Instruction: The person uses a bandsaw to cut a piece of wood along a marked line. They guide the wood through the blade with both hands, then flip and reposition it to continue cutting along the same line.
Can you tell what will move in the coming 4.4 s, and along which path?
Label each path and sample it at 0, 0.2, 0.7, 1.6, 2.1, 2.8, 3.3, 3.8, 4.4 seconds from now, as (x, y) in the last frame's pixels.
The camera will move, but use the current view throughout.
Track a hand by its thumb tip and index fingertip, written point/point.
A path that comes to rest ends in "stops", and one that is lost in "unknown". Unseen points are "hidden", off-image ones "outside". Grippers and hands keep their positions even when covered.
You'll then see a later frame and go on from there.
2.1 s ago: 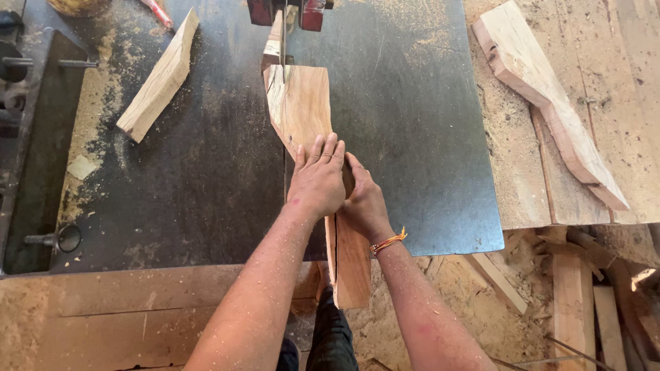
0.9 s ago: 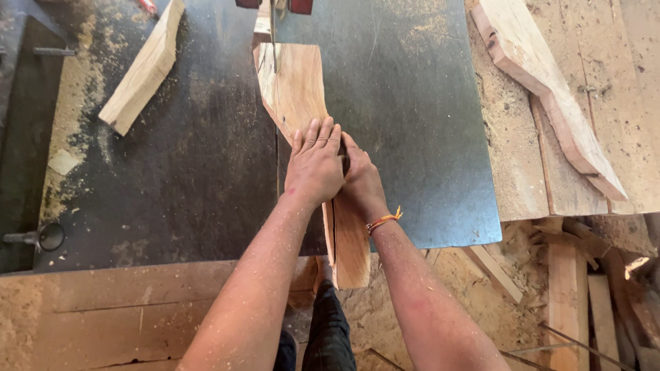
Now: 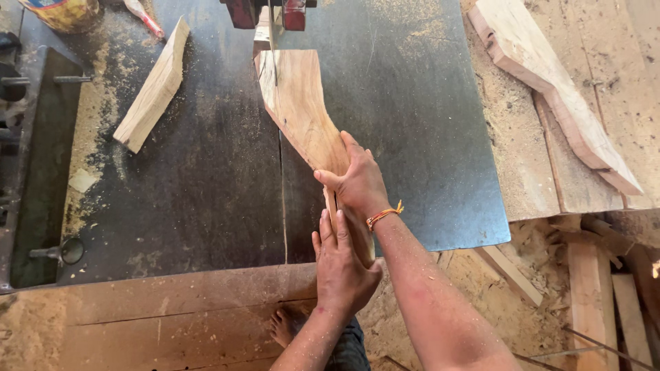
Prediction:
curved wooden board with a marked line: (321, 153) (320, 151) (320, 146) (321, 137) (318, 134) (318, 129) (313, 129) (309, 127) (303, 124)
left hand: (377, 261)/(333, 209) (375, 260)/(331, 209) (372, 252)/(332, 202) (367, 247)/(325, 194) (363, 242)/(322, 190) (358, 238)/(317, 185) (346, 241)/(309, 187) (338, 238)/(296, 192) (326, 237)/(287, 191)
right hand: (317, 177)/(346, 132) (315, 175)/(346, 129) (315, 167)/(345, 124) (311, 159)/(342, 118) (308, 154)/(340, 113) (304, 150)/(338, 109) (300, 149)/(335, 111) (295, 143)/(333, 108) (305, 129)/(329, 107)

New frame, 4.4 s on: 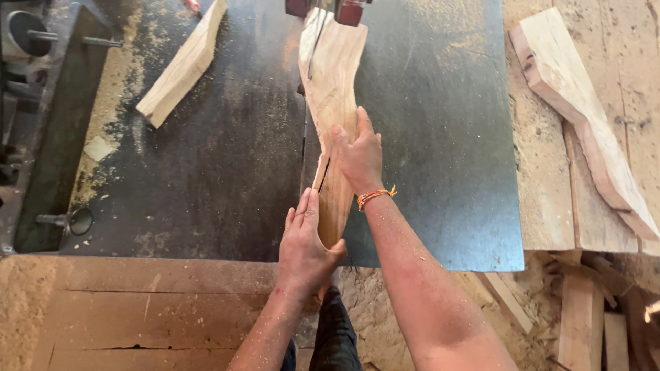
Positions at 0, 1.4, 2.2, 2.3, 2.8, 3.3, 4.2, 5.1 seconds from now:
curved wooden board with a marked line: (334, 123) (322, 124) (322, 121) (323, 120) (323, 115) (323, 115) (325, 114) (319, 113)
left hand: (342, 242)/(309, 189) (312, 246)/(281, 194) (306, 238)/(277, 186) (308, 237)/(277, 185) (305, 232)/(276, 179) (296, 227)/(269, 175) (290, 214)/(266, 172) (281, 205)/(253, 170)
right hand: (334, 127)/(361, 108) (338, 123)/(356, 109) (338, 125)/(354, 108) (337, 122)/(353, 104) (338, 118)/(354, 100) (333, 118)/(351, 99) (332, 116)/(354, 95) (330, 116)/(352, 92)

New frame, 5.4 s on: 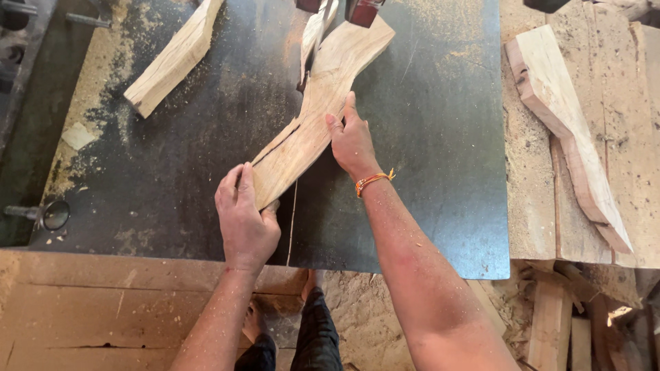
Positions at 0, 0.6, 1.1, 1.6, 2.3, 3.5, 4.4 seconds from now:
curved wooden board with a marked line: (320, 110) (318, 107) (320, 103) (320, 102) (321, 97) (324, 89) (326, 84)
left hand: (270, 202)/(245, 164) (271, 197)/(244, 157) (274, 195)/(247, 155) (271, 188)/(247, 154) (270, 183)/(247, 148) (277, 175)/(253, 139) (283, 173)/(257, 136)
right hand: (329, 114)/(352, 91) (329, 111)/(351, 90) (331, 108)/(351, 86) (327, 119)/(347, 92) (327, 113)/(347, 87) (329, 105)/(349, 78) (332, 99)/(351, 73)

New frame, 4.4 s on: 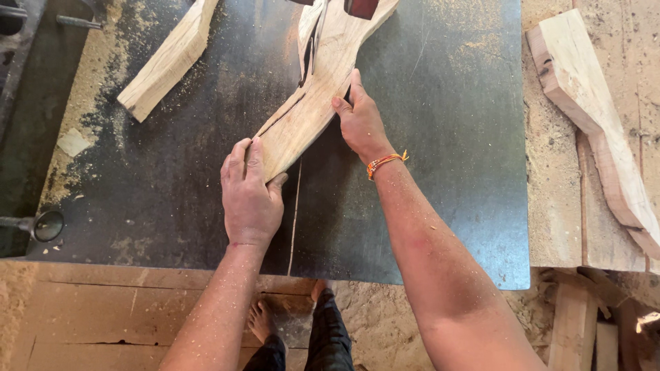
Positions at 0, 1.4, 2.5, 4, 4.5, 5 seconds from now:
right hand: (335, 98)/(355, 70) (336, 93)/(354, 64) (338, 98)/(355, 70) (337, 90)/(355, 61) (339, 84)/(355, 56) (339, 84)/(355, 56)

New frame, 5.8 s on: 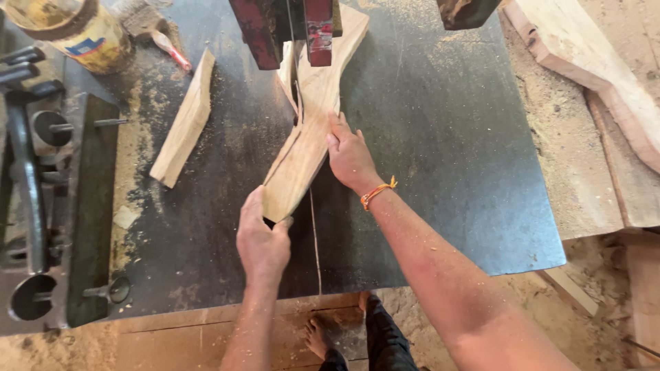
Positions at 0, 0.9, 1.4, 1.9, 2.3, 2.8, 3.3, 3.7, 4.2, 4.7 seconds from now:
left hand: (288, 218)/(258, 187) (300, 208)/(266, 179) (302, 205)/(268, 177) (305, 201)/(269, 175) (307, 201)/(271, 175) (293, 206)/(264, 176) (294, 219)/(262, 189) (298, 211)/(265, 182) (303, 204)/(269, 176) (304, 201)/(271, 174)
right hand: (330, 136)/(331, 111) (332, 121)/(330, 99) (331, 117)/(327, 95) (331, 116)/(327, 93) (331, 113)/(326, 91) (327, 132)/(329, 107) (330, 148)/(332, 121) (331, 139)/(332, 111) (332, 132)/(331, 104) (333, 130)/(331, 101)

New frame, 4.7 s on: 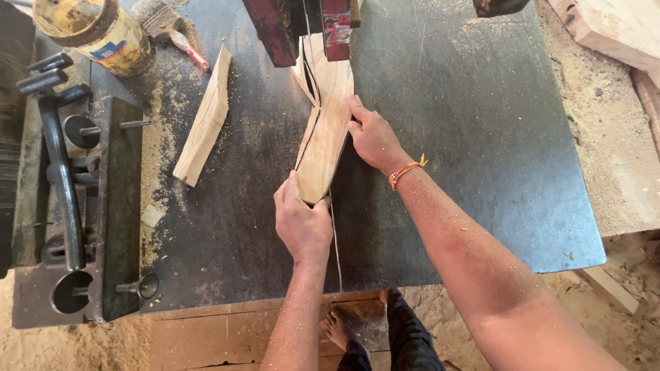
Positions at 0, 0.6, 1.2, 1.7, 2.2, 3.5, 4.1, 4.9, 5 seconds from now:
curved wooden board with a marked line: (335, 99) (335, 99) (335, 97) (338, 96) (368, 124) (376, 209) (375, 200) (452, 234) (443, 234)
left hand: (323, 198)/(289, 172) (325, 199)/(290, 173) (327, 199)/(293, 174) (333, 196)/(296, 170) (367, 248)/(338, 211) (297, 293)/(258, 268) (322, 331)/(310, 320) (363, 277)/(347, 268) (362, 272)/(346, 263)
right hand: (352, 125)/(349, 94) (350, 122)/(349, 93) (353, 122)/(349, 93) (352, 115)/(349, 86) (391, 163)/(388, 134) (445, 238)/(444, 207) (446, 174)/(408, 112) (494, 232)/(515, 178) (485, 238)/(510, 184)

